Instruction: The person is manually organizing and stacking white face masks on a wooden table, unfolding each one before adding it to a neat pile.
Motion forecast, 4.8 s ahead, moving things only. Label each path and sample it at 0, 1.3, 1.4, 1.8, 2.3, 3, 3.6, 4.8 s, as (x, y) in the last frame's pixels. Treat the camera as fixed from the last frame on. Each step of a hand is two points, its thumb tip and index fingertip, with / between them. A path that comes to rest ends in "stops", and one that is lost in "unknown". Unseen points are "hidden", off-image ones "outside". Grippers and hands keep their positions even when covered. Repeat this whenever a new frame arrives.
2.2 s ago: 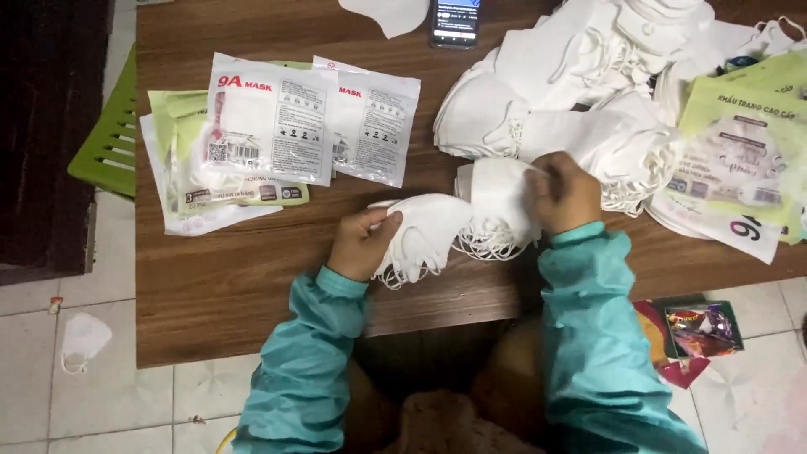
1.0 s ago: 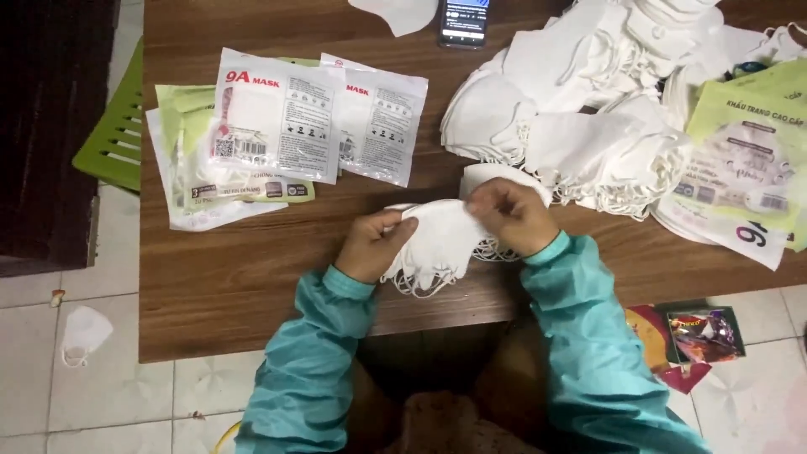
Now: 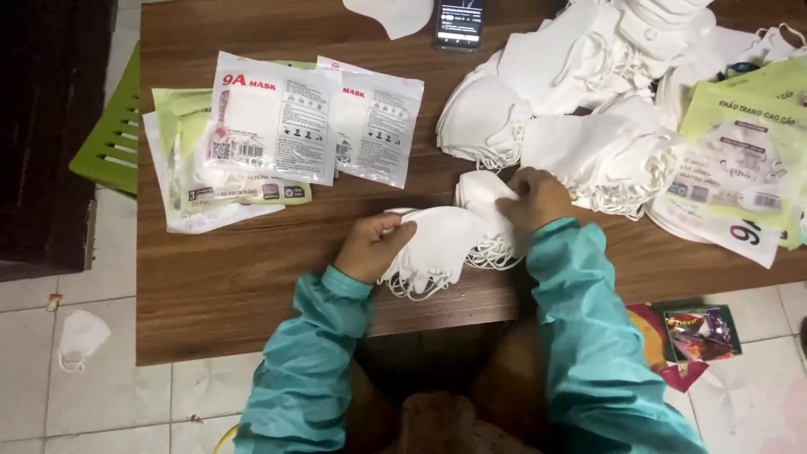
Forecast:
stack of white face masks: (435, 247) (429, 240) (425, 240) (433, 239) (436, 236) (432, 234) (420, 234) (435, 239)
white face mask: (485, 198) (508, 170) (499, 190) (444, 227) (439, 231) hidden hidden hidden
white face mask: hidden hidden hidden (498, 187) (498, 187) (498, 187) (490, 201) (443, 231)
left hand: (412, 230)/(418, 233) (410, 224)/(416, 226) (409, 219)/(410, 214) (404, 211)/(417, 212) (410, 217)/(419, 209) (412, 227)/(421, 210) (411, 219)/(412, 207) (418, 219)/(416, 210)
right hand: (500, 206)/(513, 189) (563, 159)/(560, 153) (549, 166)/(545, 159) (474, 199)/(468, 196) (461, 207)/(458, 203) (512, 188)/(513, 169) (498, 209)/(529, 165) (473, 207)/(473, 201)

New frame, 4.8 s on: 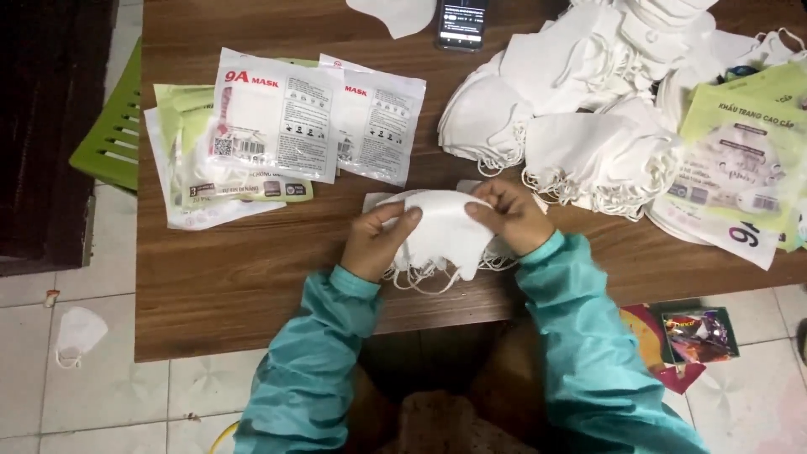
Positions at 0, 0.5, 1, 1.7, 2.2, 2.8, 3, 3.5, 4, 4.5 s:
stack of white face masks: (435, 237) (418, 229) (419, 230) (417, 232) (439, 247) (418, 229) stops
white face mask: hidden (488, 211) (484, 211) (485, 234) (447, 246) hidden hidden hidden hidden hidden
left hand: (418, 217)/(416, 208) (392, 206)/(398, 204) (394, 207)/(400, 207) (400, 209)/(407, 208) (421, 218)/(427, 218) (391, 203)/(400, 204) stops
right hand: (473, 206)/(473, 200) (490, 211)/(506, 172) (487, 217)/(506, 192) (486, 216)/(492, 202) (443, 229)/(450, 218) (497, 219)/(511, 182) (494, 219)/(510, 181) (507, 207)/(512, 188) (499, 211)/(509, 193) (499, 202)/(507, 189)

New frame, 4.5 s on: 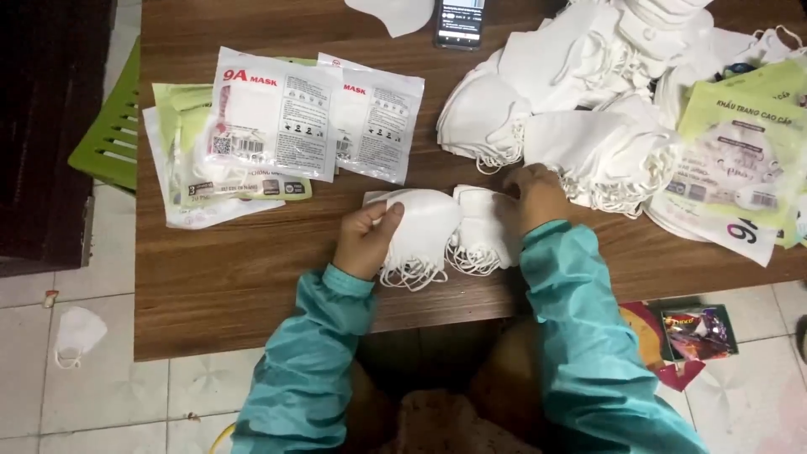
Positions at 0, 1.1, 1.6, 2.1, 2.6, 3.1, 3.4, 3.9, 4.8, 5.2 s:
stack of white face masks: (419, 232) (421, 233) (420, 232) (413, 238) (436, 245) (425, 237) (426, 237) (424, 237) (436, 247) (440, 250)
white face mask: (487, 218) (485, 218) (500, 200) (482, 226) (453, 241) hidden hidden hidden hidden hidden
white face mask: hidden hidden hidden hidden (496, 209) (496, 209) (496, 209) (491, 213) (462, 241) (459, 246)
left hand: (397, 207)/(406, 210) (396, 209)/(403, 209) (396, 206)/(403, 209) (399, 209)/(408, 210) (413, 216)/(420, 217) (401, 212)/(408, 211) (402, 213)/(410, 213) (401, 211)/(408, 212) (410, 216)/(415, 215) (420, 222)/(424, 220)
right hand: (501, 203)/(508, 189) (486, 220)/(499, 197) (513, 181)/(521, 166) (471, 208)/(476, 204) (445, 225)/(448, 220) (482, 205)/(492, 182) (484, 225)/(496, 180) (493, 201)/(496, 187) (455, 216)/(455, 206) (446, 220)/(447, 211)

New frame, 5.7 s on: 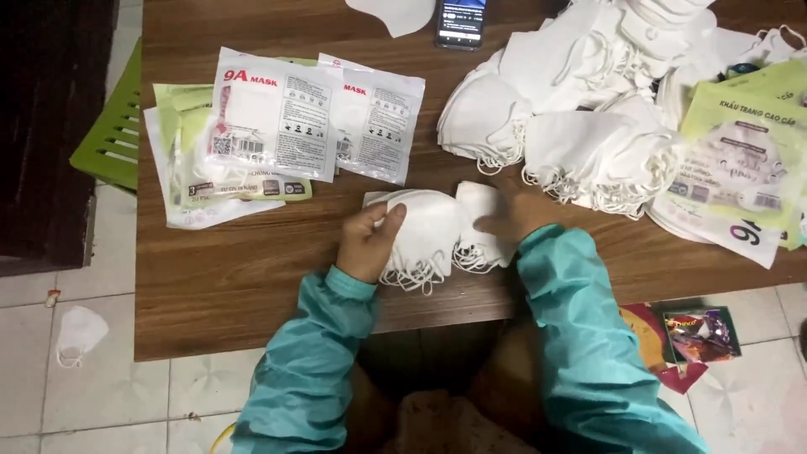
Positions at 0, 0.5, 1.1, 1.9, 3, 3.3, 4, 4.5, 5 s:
stack of white face masks: (421, 233) (420, 233) (422, 234) (424, 231) (443, 248) (440, 236) (438, 242) (438, 242) (425, 230)
white face mask: (482, 216) (482, 216) (487, 215) (502, 200) (448, 242) hidden hidden hidden hidden
white face mask: hidden hidden hidden hidden (488, 206) (488, 206) (488, 206) (501, 221) (503, 221)
left hand: (400, 209)/(408, 210) (400, 209)/(408, 210) (399, 209)/(406, 209) (402, 210)/(408, 208) (424, 221)/(425, 218) (415, 213)/(413, 210) (415, 215)/(413, 212) (417, 217)/(411, 213) (404, 208)/(406, 205)
right hand: (481, 231)/(498, 190) (489, 213)/(494, 189) (493, 211)/(500, 182) (522, 174)/(526, 166) (464, 208)/(462, 204) (484, 216)/(504, 189) (487, 213)/(509, 175) (504, 196)/(512, 179) (508, 185)/(509, 175)

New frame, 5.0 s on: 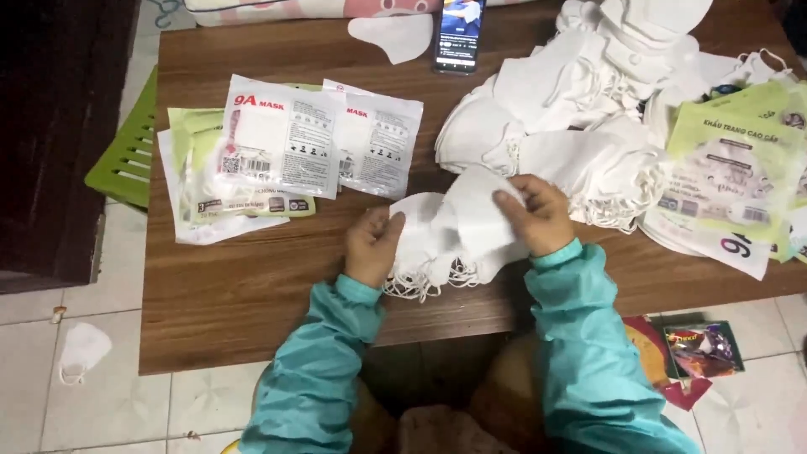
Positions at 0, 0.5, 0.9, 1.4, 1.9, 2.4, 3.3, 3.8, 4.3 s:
stack of white face masks: (421, 240) (429, 251) (438, 248) (403, 226) (406, 229) (407, 238) (435, 254) (412, 232) (412, 233)
white face mask: (480, 214) (440, 243) (434, 241) hidden hidden hidden hidden hidden hidden
white face mask: hidden hidden hidden (479, 237) (482, 229) (465, 242) (442, 253) hidden hidden
left hand: (400, 219)/(403, 217) (412, 225)/(420, 221) (411, 227)/(420, 225) (357, 204)/(369, 206) (361, 207)/(374, 206) (386, 212)/(394, 206) (412, 234)/(420, 224) (378, 212)/(384, 201) (377, 212)/(382, 201)
right hand: (498, 196)/(499, 187) (456, 226)/(457, 218) (454, 228)/(456, 221) (483, 235)/(494, 212) (494, 207)/(496, 196) (481, 214)/(480, 202) (448, 225)/(451, 216) (484, 233)/(493, 209) (490, 224)/(489, 214)

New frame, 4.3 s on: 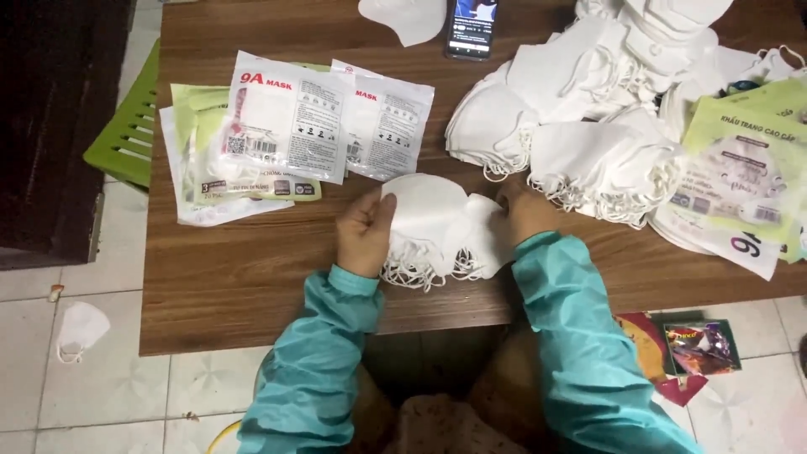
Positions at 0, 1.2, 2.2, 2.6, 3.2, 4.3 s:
stack of white face masks: (424, 221) (418, 226) (441, 241) (440, 234) (429, 221) (422, 223)
white face mask: (485, 230) (472, 227) (448, 240) (445, 231) hidden hidden
white face mask: hidden hidden hidden hidden (492, 230) (499, 209)
left hand: (389, 198)/(394, 187) (404, 204)/(409, 191) (423, 222)/(429, 207) (430, 222)/(420, 183) (406, 207)/(406, 191) (408, 205)/(407, 193)
right hand: (500, 215)/(499, 204) (486, 206)/(492, 191) (451, 220)/(458, 206) (451, 220)/(460, 195) (493, 223)/(508, 195) (523, 181)/(527, 171)

